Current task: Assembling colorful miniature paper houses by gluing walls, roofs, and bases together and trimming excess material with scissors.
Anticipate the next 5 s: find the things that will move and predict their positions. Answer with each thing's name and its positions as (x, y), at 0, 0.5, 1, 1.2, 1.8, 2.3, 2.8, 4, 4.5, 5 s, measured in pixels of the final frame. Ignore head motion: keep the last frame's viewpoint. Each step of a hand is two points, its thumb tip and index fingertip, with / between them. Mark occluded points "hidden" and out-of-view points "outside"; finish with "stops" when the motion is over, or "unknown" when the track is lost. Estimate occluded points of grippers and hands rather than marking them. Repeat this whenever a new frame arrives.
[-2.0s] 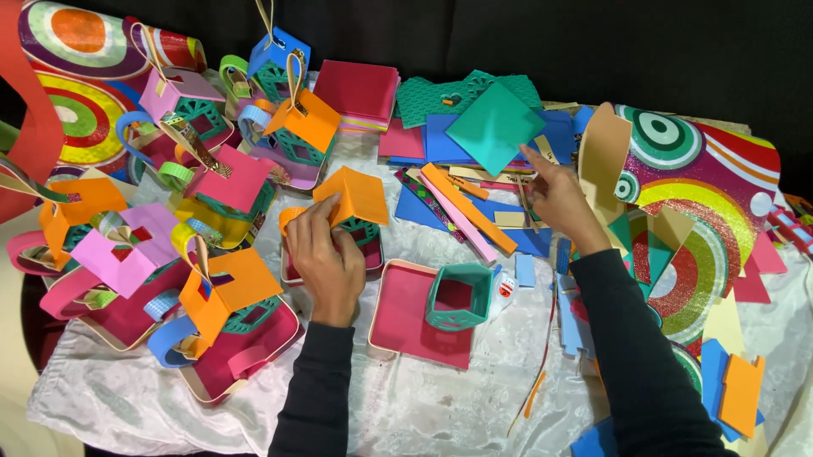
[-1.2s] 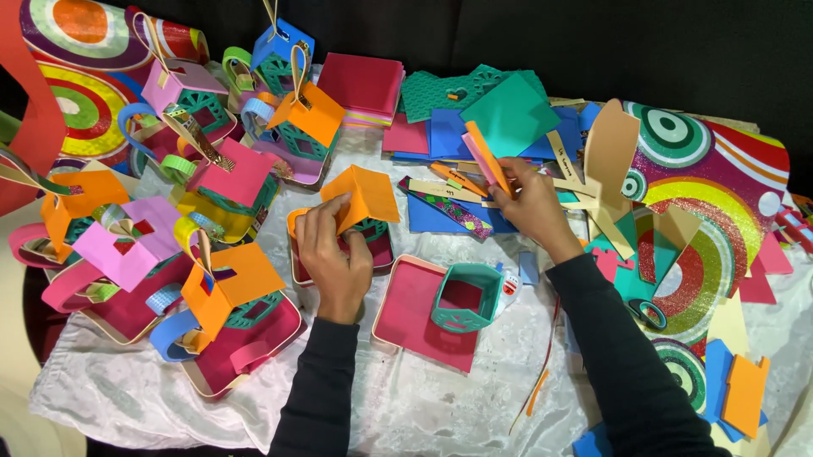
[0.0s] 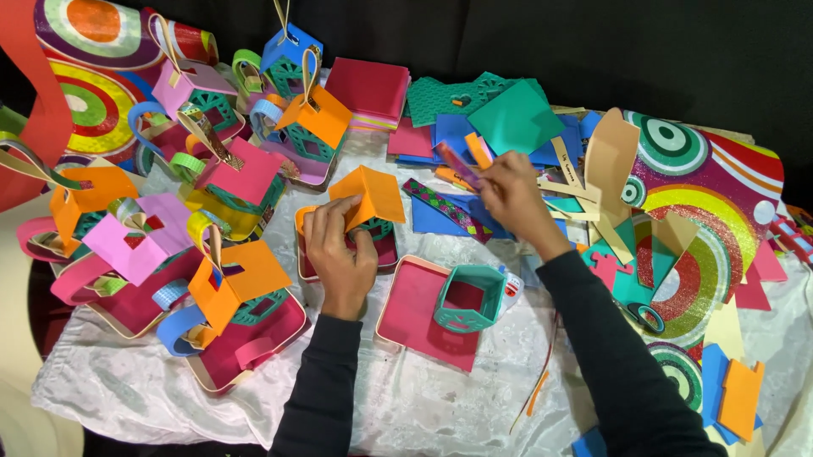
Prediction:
teal house on pink base: (446, 308) (446, 308) (446, 308) (446, 308) (446, 308) (448, 291) (451, 303) stops
teal strip with glittery patterned side: (446, 209) (445, 209) (459, 182) (467, 174) (565, 220) (601, 243) (582, 363) (562, 325) (557, 316) (553, 318)
beige template strip labeled Lis: hidden hidden hidden hidden hidden hidden hidden (657, 282) (563, 296) (554, 300)
bunch of orange and pink strips: (473, 157) (501, 186) stops
left hand: (352, 231)/(360, 197) (354, 231)/(361, 197) (354, 228)/(362, 198) (356, 228)/(362, 197) (443, 329)/(450, 305) (467, 313)/(467, 301) (559, 399)/(553, 348) (525, 347)/(537, 311) (514, 339)/(540, 313) (511, 344)/(540, 315)
right hand: (481, 183)/(482, 181) (481, 243)/(475, 224) (498, 211)/(486, 208) (502, 207)/(490, 204) (562, 264)/(559, 260) (561, 276)/(568, 275) (557, 368)/(555, 363) (699, 269)/(665, 268) (579, 282)/(582, 249) (570, 272)/(573, 256)

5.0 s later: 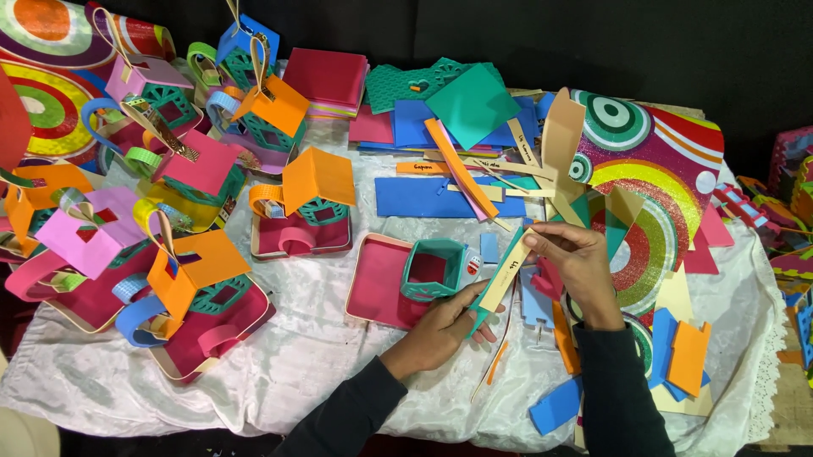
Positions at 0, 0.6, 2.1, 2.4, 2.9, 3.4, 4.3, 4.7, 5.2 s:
teal house on pink base: (409, 277) (409, 277) (409, 277) (409, 277) (409, 277) (417, 226) (421, 210) stops
teal strip with glittery patterned side: (497, 279) (496, 290) (494, 316) (493, 316) (438, 326) (387, 276) (367, 248) (410, 251) (410, 246)
beige template strip labeled Lis: (509, 269) (508, 270) (503, 297) (501, 295) (439, 286) (374, 249) (349, 226) (397, 235) (397, 228)
small white glue bottle: (473, 265) (473, 265) (473, 265) (473, 265) (473, 265) (473, 265) (514, 229) (529, 216) (532, 218)
left hand: (471, 313)/(497, 284) (475, 308)/(499, 284) (494, 318)/(492, 333) (493, 315)/(490, 332) (437, 311)/(457, 319) (381, 271)/(402, 274) (358, 247)/(377, 242) (400, 254)/(416, 258) (400, 250)/(413, 247)
right hand: (523, 242)/(526, 226) (521, 240)/(527, 223) (509, 264)/(510, 255) (506, 263)/(506, 252) (491, 242)/(478, 228) (468, 211)/(465, 218) (488, 277)/(476, 262) (531, 211)/(532, 204) (528, 216)/(540, 196)

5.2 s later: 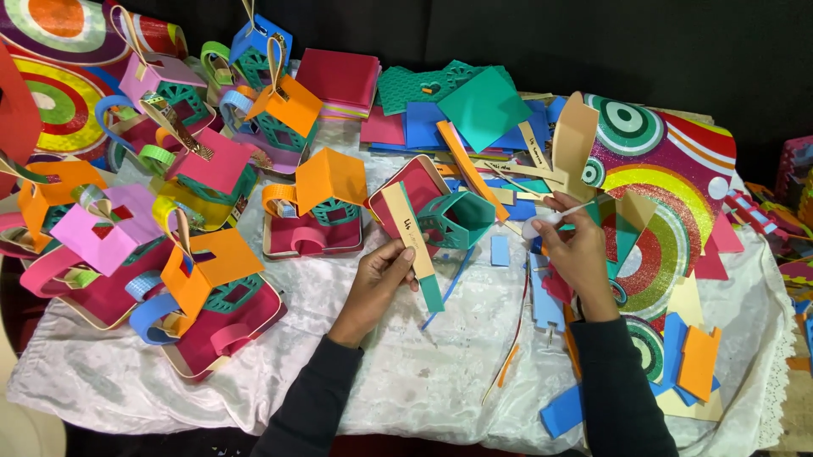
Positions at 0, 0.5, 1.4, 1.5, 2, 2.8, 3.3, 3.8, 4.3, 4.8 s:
teal strip with glittery patterned side: (420, 249) (407, 246) (407, 249) (408, 250) (422, 257) (434, 280) (434, 281) (438, 285) (426, 270) (429, 276)
beige template strip labeled Lis: (408, 231) (393, 226) (383, 240) (384, 242) (401, 251) (428, 283) (420, 291) (420, 285) (399, 272) (406, 278)
black-handled scissors: (614, 292) (614, 292) (587, 293) (585, 293) (535, 290) (494, 294) (494, 297) (493, 296) (479, 334) (458, 326)
left hand: (411, 253)/(424, 251) (398, 243)/(403, 243) (399, 246)/(398, 242) (401, 250)/(400, 243) (416, 257)/(417, 254) (442, 293)/(439, 278) (452, 291)/(456, 280) (451, 290)/(455, 276) (430, 268)/(431, 258) (439, 274)/(439, 264)
right hand: (538, 221)/(550, 200) (532, 216)/(540, 190) (587, 302)/(606, 305) (588, 306)/(606, 317) (524, 292)/(537, 264) (463, 295)/(483, 289) (464, 299)/(480, 290) (466, 296)/(482, 285) (466, 343)/(462, 343) (451, 322)/(457, 350)

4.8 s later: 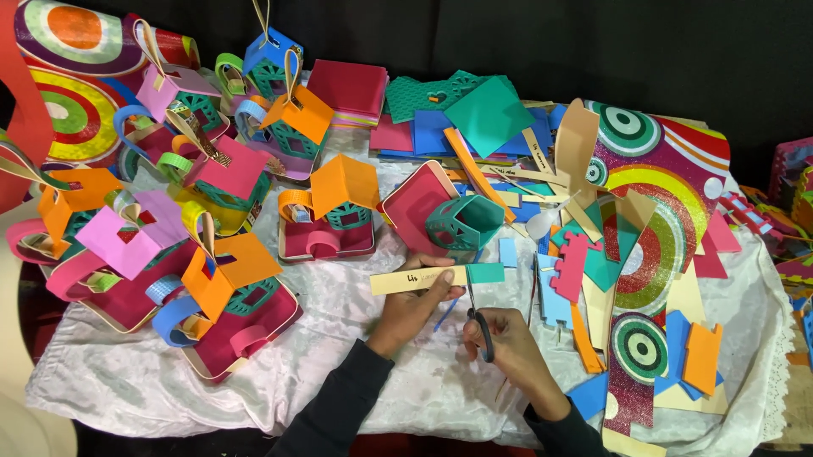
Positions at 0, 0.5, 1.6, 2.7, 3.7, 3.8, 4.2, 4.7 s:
teal house on pink base: (442, 216) (442, 216) (442, 216) (442, 216) (474, 265) (471, 266) (466, 270) (466, 270)
teal strip with glittery patterned side: (441, 277) (432, 280) (357, 271) (375, 266) (419, 290) (417, 289) (412, 285) (415, 275)
beige template strip labeled Lis: (418, 279) (422, 282) (354, 264) (379, 261) (432, 283) (431, 282) (430, 277) (423, 165)
black-handled scissors: (478, 320) (481, 319) hidden (568, 315) stops
left hand: (450, 274)/(450, 265) (455, 278)/(455, 270) (383, 262)/(390, 263) (405, 260)/(412, 251) (458, 300)/(457, 299) (455, 295)/(453, 297) (454, 294)/(453, 286) (416, 251)/(436, 265)
right hand: (464, 320)/(469, 349) (461, 324)/(475, 354) (549, 291)/(559, 286) (446, 277)/(439, 270) (473, 302)/(482, 283) (474, 292)/(488, 273) (466, 295)/(470, 291) (475, 280)/(462, 274)

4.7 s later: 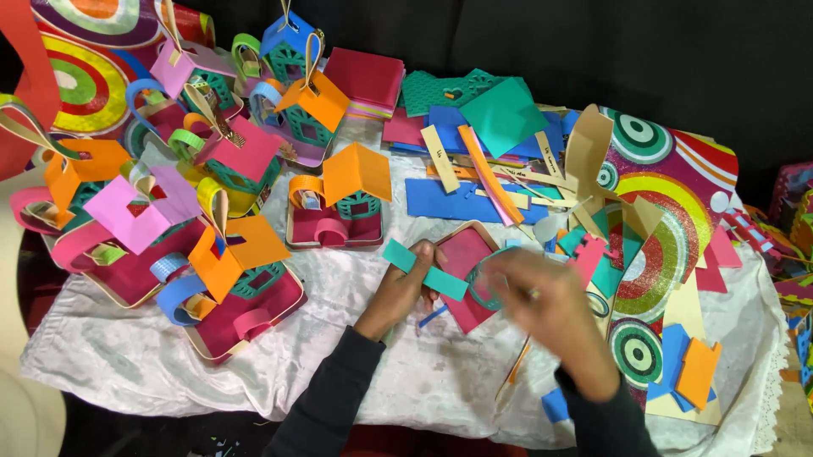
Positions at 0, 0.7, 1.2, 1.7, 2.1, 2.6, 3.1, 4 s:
teal house on pink base: (476, 269) (487, 279) (479, 248) (483, 235) (484, 239) (481, 244) (482, 248) (487, 248)
teal strip with glittery patterned side: (424, 270) (523, 301) (531, 235) (518, 262) (515, 271) (545, 308) (552, 290) (496, 281)
left hand: (427, 246)/(446, 262) (442, 272)/(428, 257) (466, 314)/(456, 249) (444, 264)/(443, 255) (446, 267)/(435, 240) (455, 284)/(442, 269) (446, 272)/(436, 244) (466, 289)/(455, 265)
right hand: (488, 277)/(476, 271) (565, 294)/(556, 296) (563, 246)/(560, 245) (550, 265)/(548, 258) (541, 281)/(541, 281) (571, 273)/(561, 283) (566, 304)/(573, 296) (511, 286)/(517, 272)

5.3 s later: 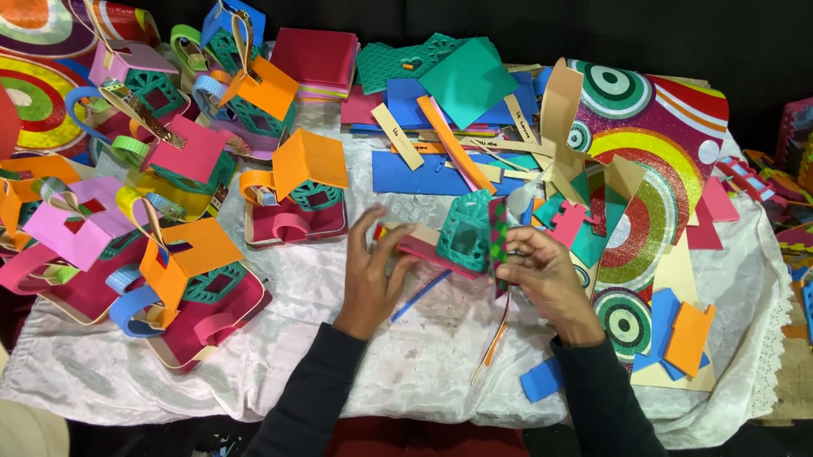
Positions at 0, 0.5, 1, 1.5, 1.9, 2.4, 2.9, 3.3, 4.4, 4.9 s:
teal house on pink base: (455, 239) (439, 236) (434, 274) (448, 261) (440, 259) (459, 263) (475, 292) (482, 291) (462, 257) (456, 266)
teal strip with glittery patterned side: (498, 245) (485, 242) (485, 256) (476, 232) (495, 221) (522, 253) (511, 246) (587, 202) (516, 245) (520, 248)
left hand: (416, 252)/(410, 226) (412, 252)/(409, 250) (394, 282)/(380, 251) (424, 243)/(396, 189) (450, 328)/(424, 212) (428, 291)/(447, 234) (440, 309)/(453, 243) (462, 329)/(471, 269) (455, 316)/(449, 226) (462, 304)/(460, 218)
right hand: (495, 273)/(504, 238) (488, 256)/(495, 235) (472, 277)/(474, 265) (471, 251)/(470, 235) (496, 241)/(497, 228) (500, 277)/(483, 263) (503, 259)/(498, 256) (593, 214)/(591, 205) (496, 246)/(512, 245) (501, 259)/(512, 255)

